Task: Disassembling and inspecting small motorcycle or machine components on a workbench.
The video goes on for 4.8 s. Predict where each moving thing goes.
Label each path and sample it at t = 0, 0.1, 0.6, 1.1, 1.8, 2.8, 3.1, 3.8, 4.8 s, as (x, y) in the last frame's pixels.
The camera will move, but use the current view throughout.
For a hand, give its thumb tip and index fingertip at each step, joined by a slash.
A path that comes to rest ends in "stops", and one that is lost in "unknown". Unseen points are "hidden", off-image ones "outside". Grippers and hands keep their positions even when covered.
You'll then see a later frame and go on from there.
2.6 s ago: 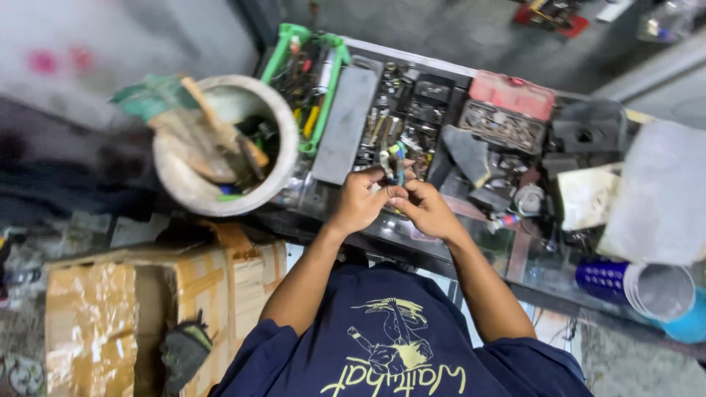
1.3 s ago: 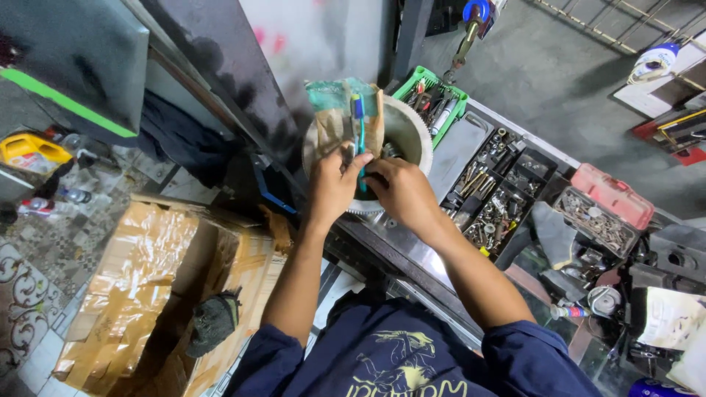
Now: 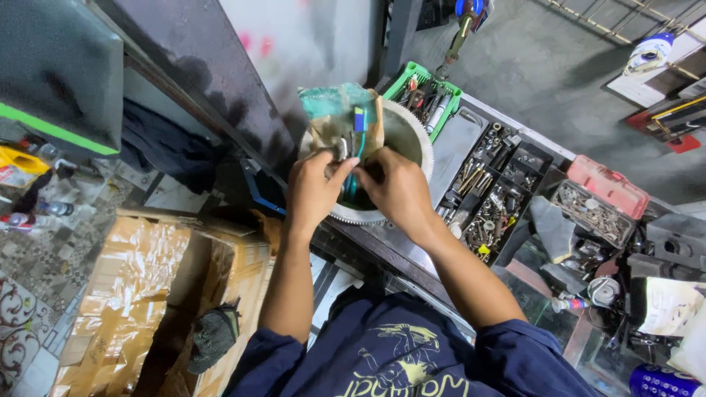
blue-teal toothbrush bunched with a slim metal tool: (354, 149) (354, 151) (351, 162) (341, 172) stops
round silver metal component: (603, 291) (603, 291) (603, 291) (603, 291) (603, 291) (603, 291) (603, 291) (586, 311) (599, 315)
left hand: (356, 159)/(339, 164) (353, 158)/(338, 164) (352, 153)/(335, 162) (366, 161)/(335, 120) (513, 218)/(520, 189) (618, 338)/(617, 321) (642, 336)/(656, 307) (619, 324)/(627, 308) (630, 327)/(662, 324)
right hand: (356, 179)/(369, 167) (360, 162)/(375, 155) (370, 142)/(364, 122) (384, 168)/(386, 135) (518, 230)/(543, 205) (616, 347)/(629, 341) (623, 340)/(625, 340) (601, 326)/(592, 329) (617, 329)/(632, 312)

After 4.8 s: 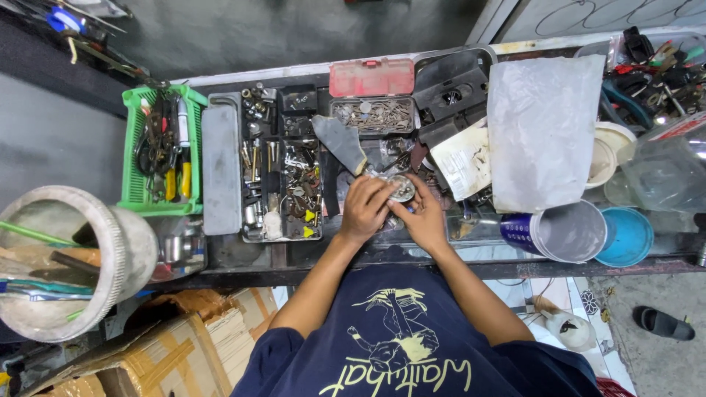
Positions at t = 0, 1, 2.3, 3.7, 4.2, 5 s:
round silver metal component: (400, 189) (386, 187) (366, 202) (299, 236) (246, 221) (187, 186)
left hand: (392, 198)/(396, 183) (382, 192)/(386, 182) (345, 213)/(355, 205) (258, 257)/(266, 252) (190, 243)/(201, 234) (174, 213)/(177, 207)
right hand: (392, 204)/(403, 175) (389, 215)/(394, 168) (371, 221)/(370, 197) (272, 275)/(270, 240) (217, 245)/(215, 232) (152, 190)/(157, 184)

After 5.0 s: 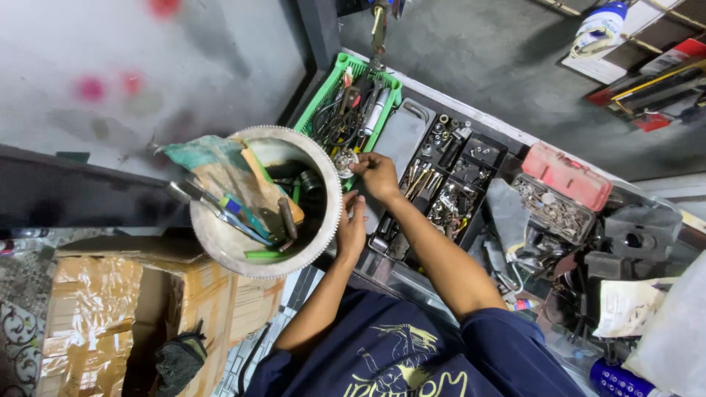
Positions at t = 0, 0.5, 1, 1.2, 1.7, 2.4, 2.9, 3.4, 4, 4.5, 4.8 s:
U-shaped steel shackle: (511, 278) (511, 278) (511, 278) (511, 278) (511, 278) (519, 276) (547, 267) (510, 251) (503, 241) (514, 247) (523, 247)
left hand: (361, 199)/(357, 191) (367, 195)/(360, 185) (406, 224)/(405, 204) (447, 247)/(449, 226) (525, 296)/(536, 284) (556, 323)/(561, 290) (571, 321)/(581, 301) (530, 265)/(544, 267) (535, 249)/(543, 247) (543, 280)/(544, 251) (535, 309)/(553, 251)
right hand: (351, 165)/(354, 160) (362, 170)/(365, 160) (416, 230)/(425, 210) (453, 259)/(469, 238) (517, 307)/(534, 293) (575, 312)/(579, 312) (623, 310)/(616, 312) (561, 299)/(571, 288) (519, 305)/(549, 260) (529, 302)/(550, 264) (540, 299)/(560, 262)

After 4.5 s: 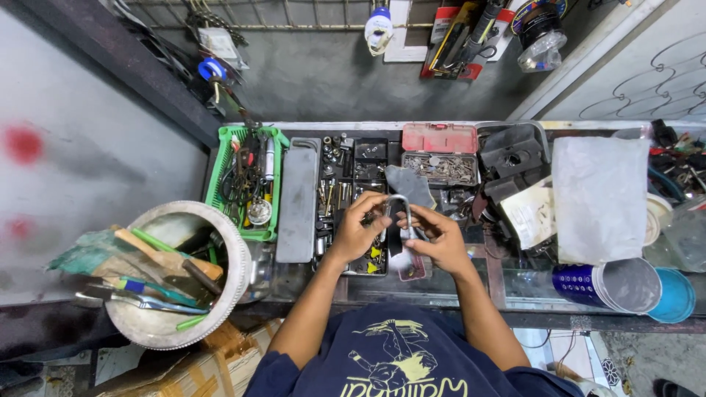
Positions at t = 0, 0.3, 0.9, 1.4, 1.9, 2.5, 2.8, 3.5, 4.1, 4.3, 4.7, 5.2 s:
U-shaped steel shackle: (398, 208) (400, 205) (400, 199) (405, 196) (434, 149) outside outside outside outside outside hidden hidden
left hand: (391, 221)/(390, 199) (393, 246)/(389, 196) (394, 236)/(387, 194) (398, 232)/(390, 193) (427, 187)/(417, 146) (488, 36)/outside (476, 14)/outside (482, 22)/outside (440, 108)/(438, 67) (431, 141)/(428, 106) (398, 196)/(394, 176) (406, 244)/(407, 226)
right hand: (406, 244)/(407, 207) (412, 237)/(413, 201) (413, 231)/(414, 198) (418, 230)/(420, 197) (447, 187)/(449, 152) (520, 34)/outside (511, 16)/outside (498, 17)/outside (465, 112)/(487, 69) (456, 149)/(472, 113) (433, 200)/(441, 177) (424, 233)/(437, 225)

